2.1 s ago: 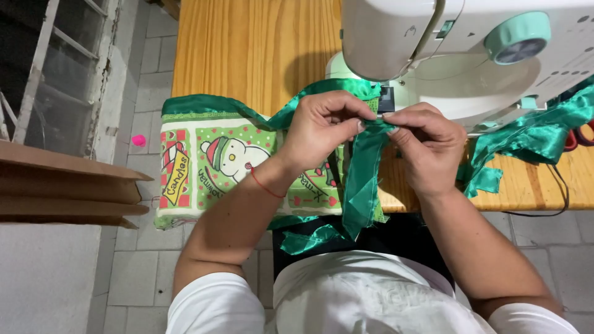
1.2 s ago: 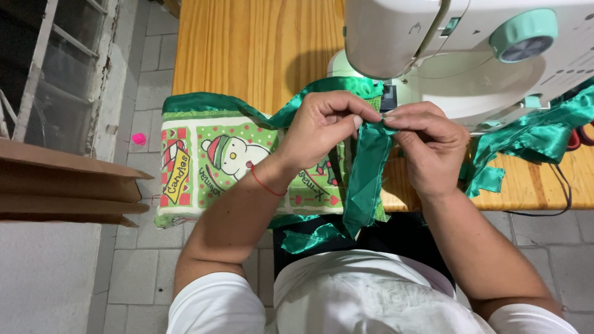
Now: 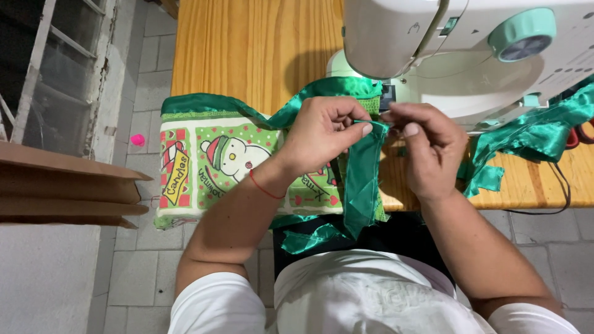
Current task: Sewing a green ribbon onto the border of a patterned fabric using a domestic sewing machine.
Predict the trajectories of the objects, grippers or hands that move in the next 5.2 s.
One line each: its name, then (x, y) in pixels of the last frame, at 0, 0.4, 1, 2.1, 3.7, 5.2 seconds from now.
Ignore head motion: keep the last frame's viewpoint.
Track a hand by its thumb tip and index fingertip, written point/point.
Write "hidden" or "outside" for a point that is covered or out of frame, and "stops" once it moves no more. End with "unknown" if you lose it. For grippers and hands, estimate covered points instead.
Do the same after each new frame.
Christmas patterned fabric: (255, 165) (255, 165) (257, 169) (257, 181) (275, 167) (302, 204)
green satin ribbon strip: (363, 176) (369, 178) (405, 134) (350, 206) (369, 267) (421, 188)
left hand: (366, 125)/(372, 122) (372, 129)/(371, 125) (361, 212)/(400, 202) (279, 237)/(306, 235) (306, 27)/(297, 7) (349, 117)/(376, 94)
right hand: (404, 121)/(389, 109) (400, 127)/(402, 123) (446, 69)/(442, 47) (383, 168)/(383, 173) (376, 266)/(380, 269) (427, 139)/(425, 140)

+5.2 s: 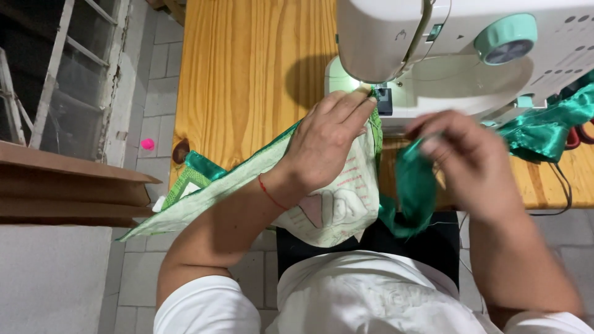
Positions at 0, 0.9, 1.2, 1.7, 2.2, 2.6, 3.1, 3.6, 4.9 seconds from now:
Christmas patterned fabric: (302, 206) (303, 199) (303, 200) (303, 200) (304, 194) (302, 191) (300, 187) (300, 189) (250, 172)
green satin ribbon strip: (415, 190) (422, 121) (425, 124) (432, 128) (433, 126) (432, 126) (418, 130) (415, 134) (397, 295)
left hand: (347, 122)/(372, 100) (356, 124)/(373, 104) (357, 123)/(375, 108) (360, 127)/(375, 107) (362, 126)/(376, 98) (360, 122)/(375, 94) (361, 129)/(375, 97) (360, 126)/(375, 97) (113, 91)/(90, 85)
right hand: (420, 143)/(419, 144) (446, 72)/(437, 55) (448, 72)/(438, 59) (461, 66)/(447, 50) (459, 67)/(448, 55) (457, 68)/(444, 61) (441, 68)/(434, 70) (431, 75)/(431, 74) (391, 284)/(398, 288)

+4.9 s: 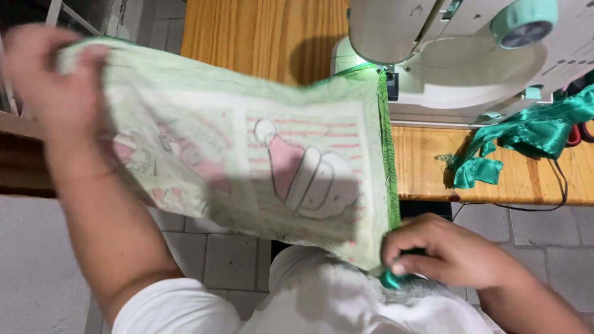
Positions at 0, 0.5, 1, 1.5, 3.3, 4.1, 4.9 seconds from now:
Christmas patterned fabric: (251, 153) (272, 154) (267, 173) (274, 168) (295, 164) (285, 165) (282, 172)
green satin ribbon strip: (392, 276) (379, 230) (382, 161) (373, 149) (364, 145) (353, 161) (361, 157)
left hand: (114, 57)/(91, 48) (219, 71)/(224, 59) (400, 117)/(393, 116) (382, 91)/(378, 99) (381, 71)/(364, 81) (377, 106)/(379, 104) (376, 98)/(378, 90)
right hand: (387, 266)/(393, 271) (387, 237)/(394, 246) (388, 113)/(395, 107) (365, 151)/(370, 141) (445, 47)/(461, 44) (393, 99)/(386, 120) (386, 96)/(385, 92)

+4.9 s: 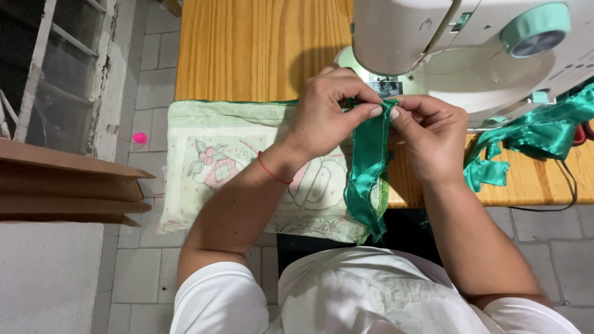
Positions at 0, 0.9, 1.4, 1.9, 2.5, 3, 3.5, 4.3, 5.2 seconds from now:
Christmas patterned fabric: (288, 188) (292, 192) (290, 192) (287, 188) (288, 192) (289, 193) (293, 182) (299, 183) (297, 189)
left hand: (380, 108)/(382, 101) (381, 109)/(380, 102) (382, 108)/(379, 101) (377, 110)/(379, 104) (377, 105)/(380, 99) (381, 106)/(382, 99) (378, 91)/(381, 86) (384, 93)/(375, 87) (378, 122)/(378, 93)
right hand: (389, 105)/(388, 101) (383, 107)/(382, 100) (387, 103)/(387, 102) (392, 100)/(392, 99) (391, 106)/(392, 103) (387, 104)/(391, 101) (376, 131)/(393, 125) (397, 98)/(389, 94) (396, 102)/(389, 92)

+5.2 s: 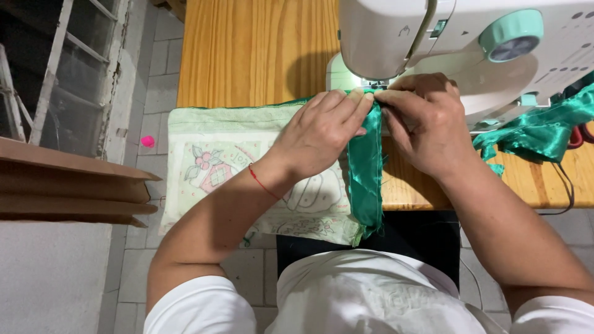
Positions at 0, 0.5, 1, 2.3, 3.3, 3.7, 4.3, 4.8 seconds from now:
left hand: (368, 126)/(369, 98) (375, 126)/(366, 93) (373, 125)/(361, 94) (375, 127)/(356, 102) (364, 111)/(373, 94) (360, 104)/(366, 93) (361, 109)/(370, 101) (367, 112)/(370, 111)
right hand: (386, 107)/(379, 97) (389, 105)/(382, 92) (388, 106)/(379, 90) (424, 103)/(404, 84) (380, 128)/(371, 125) (375, 124)/(373, 121) (380, 137)/(375, 134) (384, 134)/(382, 138)

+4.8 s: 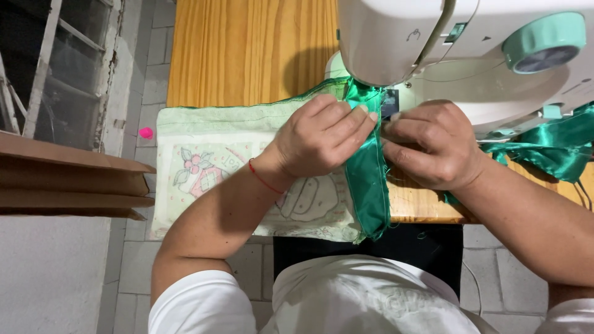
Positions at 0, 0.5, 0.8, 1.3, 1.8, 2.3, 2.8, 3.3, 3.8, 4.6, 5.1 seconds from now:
Christmas patterned fabric: (285, 193) (277, 184) stops
left hand: (368, 120)/(372, 118) (344, 126)/(378, 102) (346, 127)/(371, 94) (347, 142)/(371, 98) (344, 146)/(369, 99) (344, 145)/(371, 100) (343, 147)/(371, 100) (342, 154)/(372, 99) (344, 154)/(371, 100) (344, 153)/(370, 100) (344, 151)/(370, 95)

